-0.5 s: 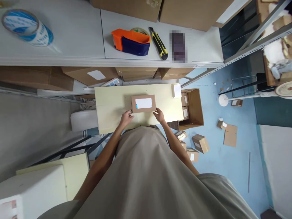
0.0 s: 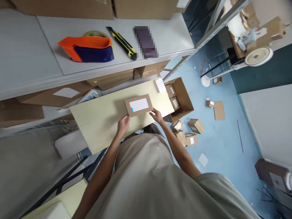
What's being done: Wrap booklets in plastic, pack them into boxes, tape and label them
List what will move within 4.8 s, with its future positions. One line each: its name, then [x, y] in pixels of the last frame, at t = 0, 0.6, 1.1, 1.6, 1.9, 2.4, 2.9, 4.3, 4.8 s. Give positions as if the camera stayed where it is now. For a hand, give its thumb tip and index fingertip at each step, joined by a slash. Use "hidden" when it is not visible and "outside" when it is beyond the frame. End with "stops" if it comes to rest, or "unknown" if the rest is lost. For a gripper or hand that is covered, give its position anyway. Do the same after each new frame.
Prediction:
small brown cardboard box with white label: [139, 105] [146, 101] stops
white adhesive label: [160, 85] [160, 85] [159, 86] [166, 91] [164, 92] [165, 92] [175, 108] [127, 115] [126, 115]
left hand: [130, 117]/[131, 117] [139, 112]/[134, 110] [144, 109]/[137, 107] [163, 94]/[161, 88] [161, 97]/[159, 92] [161, 96]/[159, 91] [166, 93]/[164, 93] [129, 120]/[131, 121] [80, 128]/[82, 129]
right hand: [150, 113]/[149, 107] [163, 90]/[160, 85] [160, 81]/[156, 80] [171, 95]/[168, 97] [170, 96]/[167, 99] [169, 97]/[167, 99] [174, 108]/[174, 107] [127, 121]/[130, 120] [136, 116]/[138, 117]

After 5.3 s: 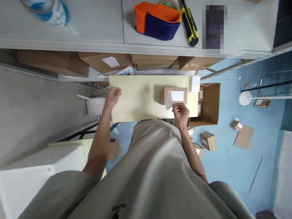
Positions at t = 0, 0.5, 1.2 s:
white adhesive label: [169, 100] [170, 98] [176, 110]
right hand: [174, 105]/[173, 107] [170, 111]/[169, 109] [188, 113]/[185, 114]

